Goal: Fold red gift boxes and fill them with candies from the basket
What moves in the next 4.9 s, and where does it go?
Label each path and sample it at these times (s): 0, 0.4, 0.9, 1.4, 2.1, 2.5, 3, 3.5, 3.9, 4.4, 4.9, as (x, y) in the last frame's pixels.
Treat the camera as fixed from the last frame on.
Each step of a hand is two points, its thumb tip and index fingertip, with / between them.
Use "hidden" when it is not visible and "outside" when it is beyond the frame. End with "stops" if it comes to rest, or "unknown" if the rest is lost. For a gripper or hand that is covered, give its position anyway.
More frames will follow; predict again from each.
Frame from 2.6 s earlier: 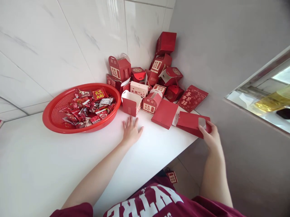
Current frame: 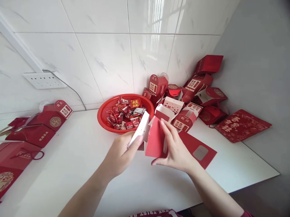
red gift box with window: (153, 137) (149, 144) (145, 143) (144, 148) (144, 157) (143, 145) (163, 138) (188, 74) (191, 76) stops
red gift box with window: (198, 149) (198, 149) (198, 149) (198, 149) (198, 149) (198, 149) (198, 149) (198, 149) (198, 149) (190, 149) (205, 67)
left hand: (143, 138)/(146, 141) (142, 138)/(149, 136) (136, 133)/(142, 129) (139, 135)/(146, 131) (136, 141)/(145, 138) (139, 139)/(143, 137) (134, 135)/(138, 131) (132, 137)/(135, 132) (132, 138)/(135, 131) (132, 138)/(134, 131) (132, 141)/(134, 135)
right hand: (154, 164)/(163, 122) (160, 147)/(159, 149) (157, 153)/(162, 156) (153, 159)/(151, 146) (155, 169)/(154, 147) (148, 146)/(150, 139) (174, 128)/(170, 125) (192, 70)/(202, 60) (209, 84)/(214, 77) (193, 164)/(194, 141) (211, 81)/(212, 68)

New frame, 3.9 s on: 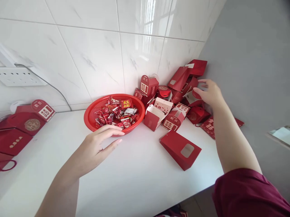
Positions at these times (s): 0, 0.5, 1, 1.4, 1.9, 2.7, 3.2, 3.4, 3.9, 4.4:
red gift box with window: (181, 149) (178, 149) (190, 72) (167, 78) (163, 80) stops
red gift box with gold emblem and cord: (194, 98) (194, 98) (194, 98) (194, 98) (198, 96) (159, 124) (128, 159) stops
left hand: (120, 141)/(124, 134) (121, 142)/(124, 134) (120, 145)/(123, 138) (119, 144)/(122, 137) (118, 143)/(120, 134) (111, 146)/(115, 135) (119, 143)/(117, 146) (128, 144)/(131, 149) (118, 144)/(115, 157) (121, 153)/(115, 165)
right hand: (195, 88)/(199, 81) (181, 163)/(182, 141) (196, 85)/(197, 73) (169, 86)/(170, 80) (200, 102)/(199, 101) (182, 134)/(174, 113) (142, 154)/(137, 147) (141, 153)/(130, 144) (140, 152)/(138, 140) (133, 144)/(136, 146)

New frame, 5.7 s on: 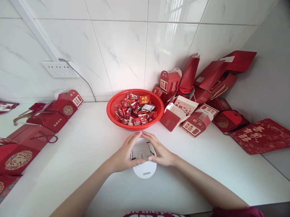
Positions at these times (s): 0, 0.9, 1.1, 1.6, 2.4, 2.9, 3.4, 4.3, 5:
red gift box with gold emblem and cord: (144, 154) (140, 150) (139, 149) (138, 149) (137, 147) (139, 146) (143, 146) (146, 145) (146, 145)
square red candy packet: hidden hidden hidden hidden (139, 117) (139, 121) (143, 143) stops
left hand: (144, 161)/(141, 132) (139, 166)/(135, 139) (139, 163)/(135, 139) (136, 163)/(133, 140) (135, 161)/(133, 137) (136, 161)/(133, 137) (141, 160)/(139, 136) (143, 160)/(141, 134) (143, 160)/(142, 135)
right hand: (148, 163)/(142, 135) (140, 165)/(148, 132) (141, 163)/(147, 133) (144, 116)/(140, 121) (142, 123)/(135, 115) (141, 123)/(141, 121) (142, 128)/(143, 132) (140, 114)/(138, 112) (138, 124)/(134, 118)

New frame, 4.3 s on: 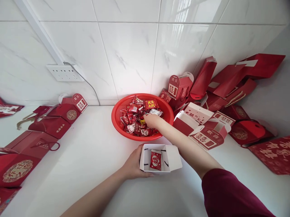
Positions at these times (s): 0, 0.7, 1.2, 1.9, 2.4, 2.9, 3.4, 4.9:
small red and white wrapped candy: hidden (142, 126) (145, 125) (153, 168) (153, 168) (153, 168) (153, 168) hidden
red wrapped candy: hidden hidden hidden hidden hidden (151, 130) (148, 132) (160, 165)
right hand: (148, 121)/(145, 118) (145, 132)/(141, 125) (145, 125)/(145, 127) (163, 145)/(156, 145) (154, 127)/(149, 129) (155, 136)/(149, 132) (143, 131)/(149, 139) (174, 140)/(168, 135)

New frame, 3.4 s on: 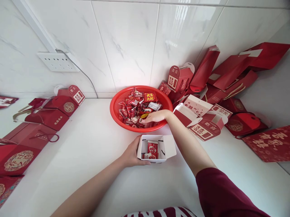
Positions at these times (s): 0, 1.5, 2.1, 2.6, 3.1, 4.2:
red gift box with gold emblem and cord: (153, 148) (154, 146) (156, 154) (154, 158) (152, 156) (112, 152)
red wrapped candy: (146, 124) (157, 153) (157, 153) hidden hidden hidden
left hand: (150, 165)/(147, 135) (151, 165)/(147, 134) (147, 166)/(141, 142) (150, 154)/(148, 142) (146, 153)/(146, 141) (113, 158)/(106, 141)
right hand: (141, 122)/(146, 131) (171, 129)/(165, 125) (169, 180)/(163, 140) (166, 184)/(158, 149) (162, 154)/(158, 140) (160, 166)/(150, 155)

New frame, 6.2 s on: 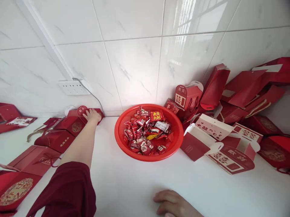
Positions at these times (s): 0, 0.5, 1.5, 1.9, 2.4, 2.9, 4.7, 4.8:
red gift box with white lining and cream label: (198, 143) (198, 143) (198, 143) (198, 143) (198, 143) (198, 143) (211, 216) (192, 208)
left hand: (100, 114)/(93, 109) (108, 117)/(98, 105) (174, 190)/(171, 167) unknown
right hand: outside/(157, 216) (167, 214)/(157, 208) (226, 211)/(216, 203) outside outside outside outside outside

